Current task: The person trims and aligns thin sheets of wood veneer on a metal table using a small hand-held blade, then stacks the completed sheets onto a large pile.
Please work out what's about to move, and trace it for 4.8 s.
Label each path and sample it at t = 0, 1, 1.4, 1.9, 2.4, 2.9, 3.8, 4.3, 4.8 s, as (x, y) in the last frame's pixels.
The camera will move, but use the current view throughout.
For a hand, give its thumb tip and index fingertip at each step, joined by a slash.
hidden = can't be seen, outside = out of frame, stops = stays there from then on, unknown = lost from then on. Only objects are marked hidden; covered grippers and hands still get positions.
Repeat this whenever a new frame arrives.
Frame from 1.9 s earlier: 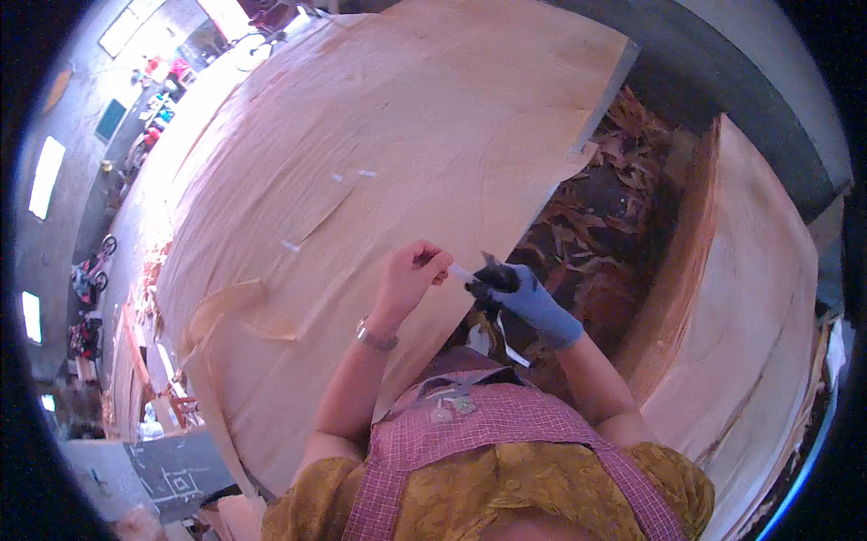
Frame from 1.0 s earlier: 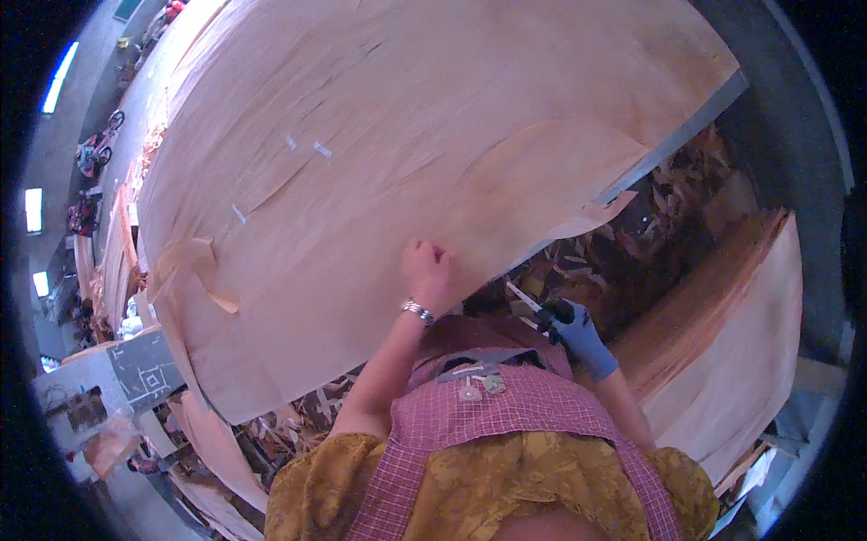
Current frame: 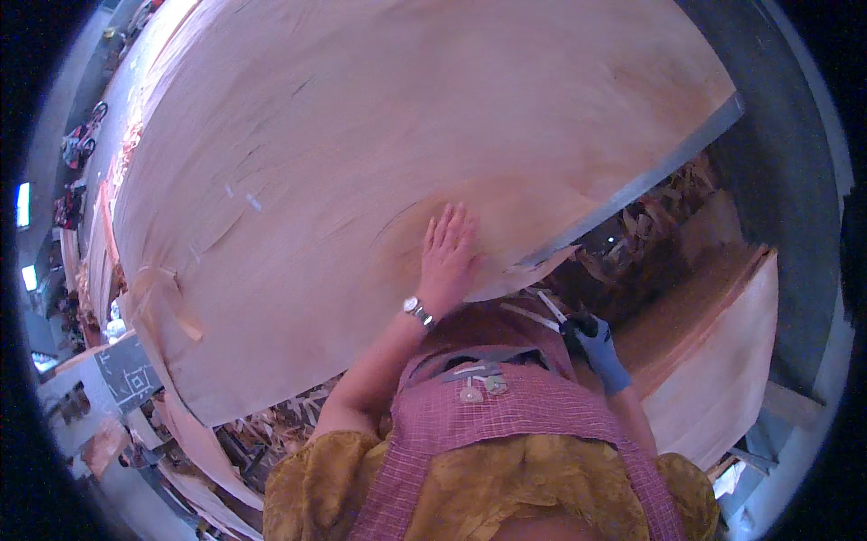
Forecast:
small hand-held blade: (564, 322) (603, 258) (595, 256) (583, 266) (584, 269) (580, 276) (595, 250) (609, 219) (481, 169)
white tape strip: (531, 316) (586, 249) (570, 251) (561, 263) (561, 264) (558, 278) (571, 210) (600, 237) (460, 180)
semicircular veneer patch: (463, 243) (438, 253) (453, 241) (453, 237) (455, 235) (447, 242) (444, 258) stops
left hand: (476, 253)/(475, 219) (390, 332)/(393, 339) (379, 343)/(377, 343) (373, 315)/(353, 317) (363, 309)/(357, 312) (351, 307)/(348, 310) (552, 250)/(549, 208) (567, 244)/(573, 207) (461, 260)/(417, 239)
right hand: (571, 329)/(570, 323) (612, 262)/(606, 255) (595, 262)/(589, 256) (586, 268)/(579, 264) (585, 270)/(579, 264) (583, 282)/(577, 276) (586, 234)/(579, 229) (613, 224)/(611, 206) (476, 179)/(474, 180)

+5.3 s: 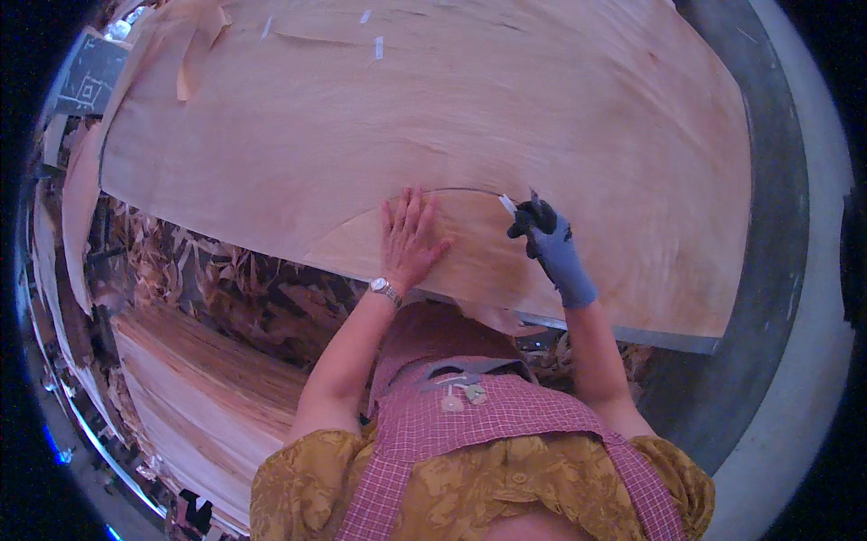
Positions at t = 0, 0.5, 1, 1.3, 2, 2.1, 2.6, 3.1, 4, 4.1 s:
small hand-held blade: (536, 208) (469, 185) (472, 176) (492, 162) (629, 221) (651, 230) (525, 185) (354, 193) (536, 236) (545, 239)
white tape strip: (509, 206) (536, 242) (536, 243) (539, 240) (580, 246) (651, 213) (501, 173) (504, 185) (509, 206) (521, 207)
left hand: (452, 241)/(431, 194) (464, 229)/(462, 200) (466, 231)/(465, 197) (475, 223)/(478, 185) (479, 221)/(485, 178) (478, 223)/(484, 179) (414, 257)/(384, 226) (383, 249)/(340, 225) (387, 238)/(359, 197) (412, 237)/(398, 196)
right hand: (524, 218)/(516, 213) (473, 190)/(474, 175) (478, 184)/(480, 170) (492, 177)/(500, 165) (640, 195)/(631, 186) (665, 207)/(657, 197) (517, 185)/(509, 175) (357, 205)/(360, 183) (517, 229)/(511, 229) (525, 228)/(518, 229)

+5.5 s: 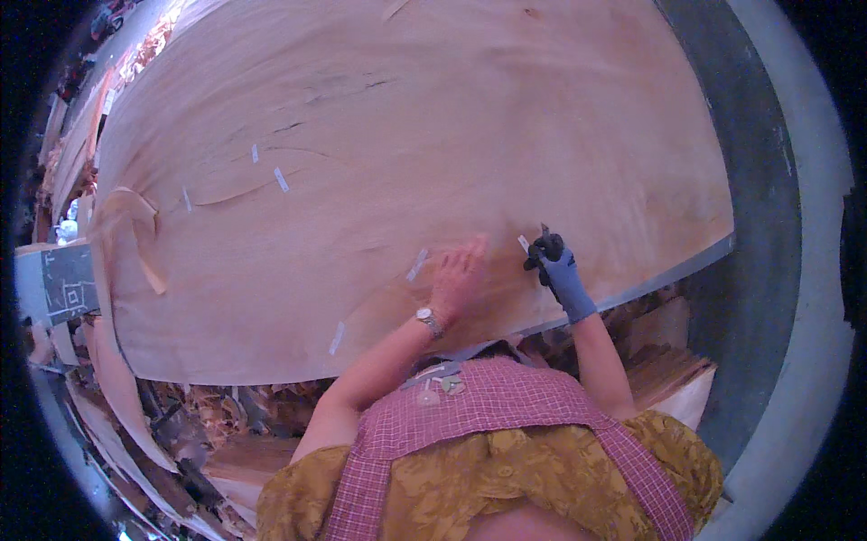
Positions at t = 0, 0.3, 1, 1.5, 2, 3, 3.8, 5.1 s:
small hand-held blade: (546, 246) (537, 256) (531, 270) (607, 214) (618, 306) (500, 217) (581, 255) (606, 236)
white tape strip: (524, 245) (522, 257) (457, 266) (404, 273) (426, 362) (263, 309) (321, 380) (283, 357)
semicircular veneer patch: (433, 311) (433, 311) (433, 311) (433, 311) (477, 342) hidden hidden hidden
large wood veneer sheet: (413, 176) (413, 176) (413, 176) (456, 139) (471, 174) (348, 172) (342, 202) (366, 200)
left hand: (477, 270)/(482, 238) (506, 282)/(523, 252) (506, 227)/(497, 202) (395, 215)/(355, 197) (421, 301)/(386, 273) (233, 263)/(208, 260) (299, 324)/(264, 313) (265, 303)/(236, 282)
right hand: (534, 249)/(533, 245) (531, 263)/(539, 256) (522, 275)/(522, 258) (602, 218)/(612, 197) (614, 307)/(623, 286) (497, 211)/(505, 187) (580, 252)/(582, 233) (603, 225)/(614, 213)

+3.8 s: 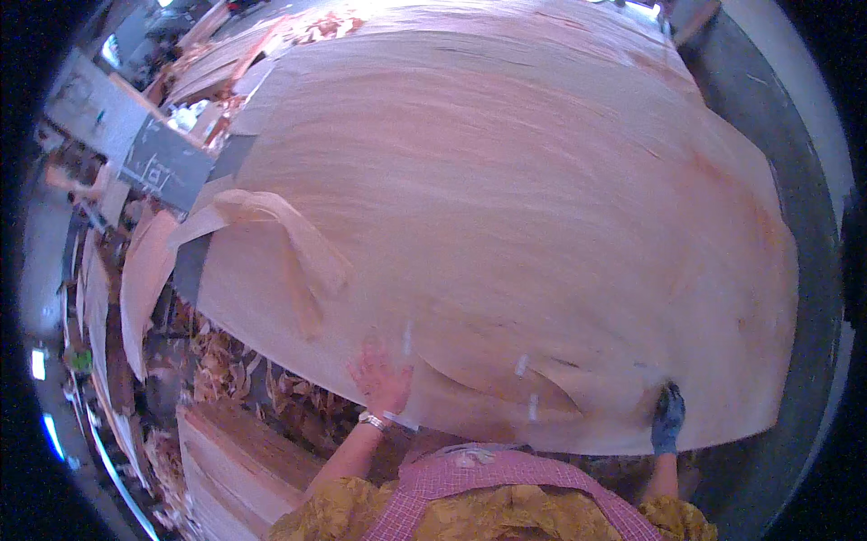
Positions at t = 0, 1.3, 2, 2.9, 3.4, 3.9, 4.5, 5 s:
small hand-held blade: (661, 403) (681, 394) (654, 439) (673, 243) (621, 285) (574, 288) (234, 275) (269, 282)
white tape strip: (401, 421) (376, 383) (350, 402) (367, 387) (377, 390) (319, 369) (261, 379) (253, 328)
large wood veneer sheet: (494, 277) (511, 285) (525, 306) (440, 261) stops
long ragged veneer offcut: (244, 214) (244, 214) (244, 214) (244, 214) (244, 214) (220, 314) (210, 287) (231, 271)
left hand: (409, 362)/(379, 336) (385, 327)/(369, 293) (373, 359)/(356, 324) (407, 347)/(394, 313) (415, 354)/(400, 321) (298, 342)/(255, 338) (241, 327)/(212, 321) (253, 288)/(254, 282)
right hand: (662, 400)/(669, 385) (684, 384)/(694, 377) (656, 437)/(671, 427) (674, 230)/(681, 225) (617, 279)/(622, 263) (569, 280)/(572, 261) (221, 286)/(226, 282) (251, 273)/(254, 274)

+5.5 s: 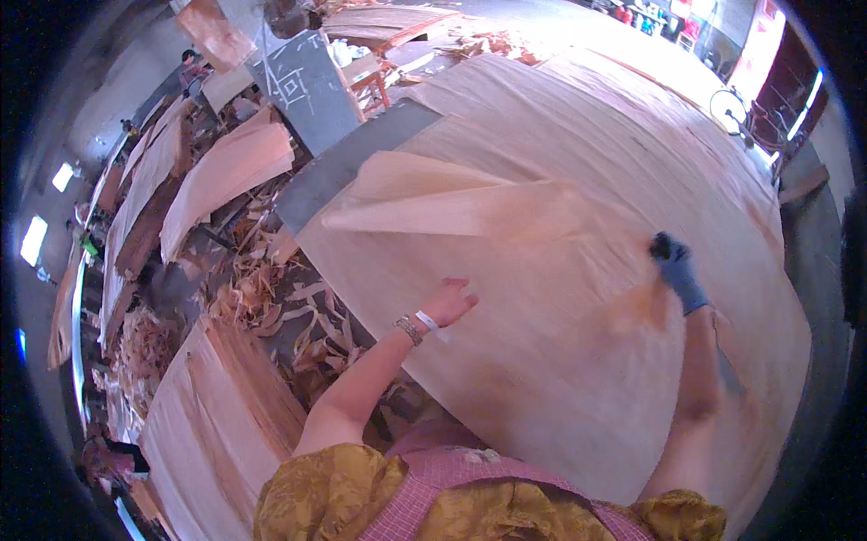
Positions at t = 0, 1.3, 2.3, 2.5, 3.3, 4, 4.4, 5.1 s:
small hand-held blade: (660, 250) (441, 330) (640, 303) (676, 311) (755, 441) (676, 469) (680, 473) (664, 474)
white tape strip: (429, 322) (310, 244) (456, 340) (460, 354) (584, 376) (553, 438) (546, 442) (504, 444)
large wood veneer sheet: (555, 338) (482, 316) (680, 408) stops
long ragged veneer offcut: (481, 210) (563, 220) (619, 257) (635, 282) (679, 438) (647, 406) (647, 406) (613, 445)
left hand: (474, 298)/(466, 281) (343, 231)/(340, 204) (539, 305)/(537, 298) (541, 332)/(540, 322) (633, 381)/(635, 361) (573, 445)/(598, 394) (571, 433)/(600, 397) (540, 446)/(536, 435)
right hand: (644, 256)/(647, 241) (424, 327)/(443, 313) (668, 284)/(653, 282) (695, 291)/(687, 292) (759, 438)/(757, 441) (666, 463)/(675, 449) (670, 468)/(674, 462) (653, 471)/(661, 463)

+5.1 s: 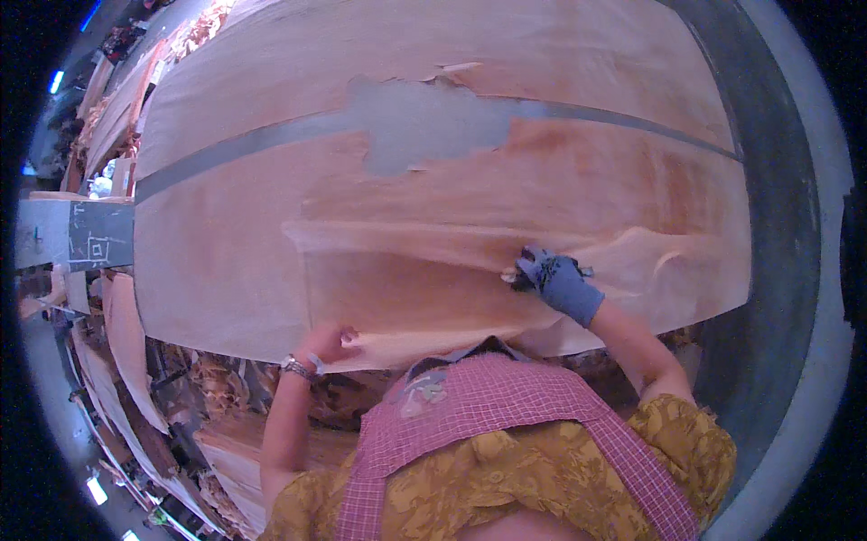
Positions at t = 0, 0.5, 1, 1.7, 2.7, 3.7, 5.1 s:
small hand-held blade: (545, 273) (562, 271) (564, 238) (585, 155) (532, 160) (531, 150) (531, 147)
white tape strip: (316, 361) (290, 291) (278, 306) (319, 220) (346, 258) (395, 337) (421, 344)
long ragged veneer offcut: (454, 277) (448, 280) (444, 268) (469, 227) (446, 221) (444, 234) (451, 237)
left hand: (354, 338)/(350, 329) (331, 262)/(296, 232) (309, 259)/(296, 244) (338, 182)/(331, 192) (372, 199)/(353, 180) (436, 334)/(445, 317) (454, 327)/(450, 323)
right hand: (524, 279)/(529, 263) (538, 267)/(546, 245) (551, 238)/(561, 229) (571, 157)/(578, 141) (523, 162)/(528, 136) (523, 155)/(528, 131) (519, 151)/(526, 131)

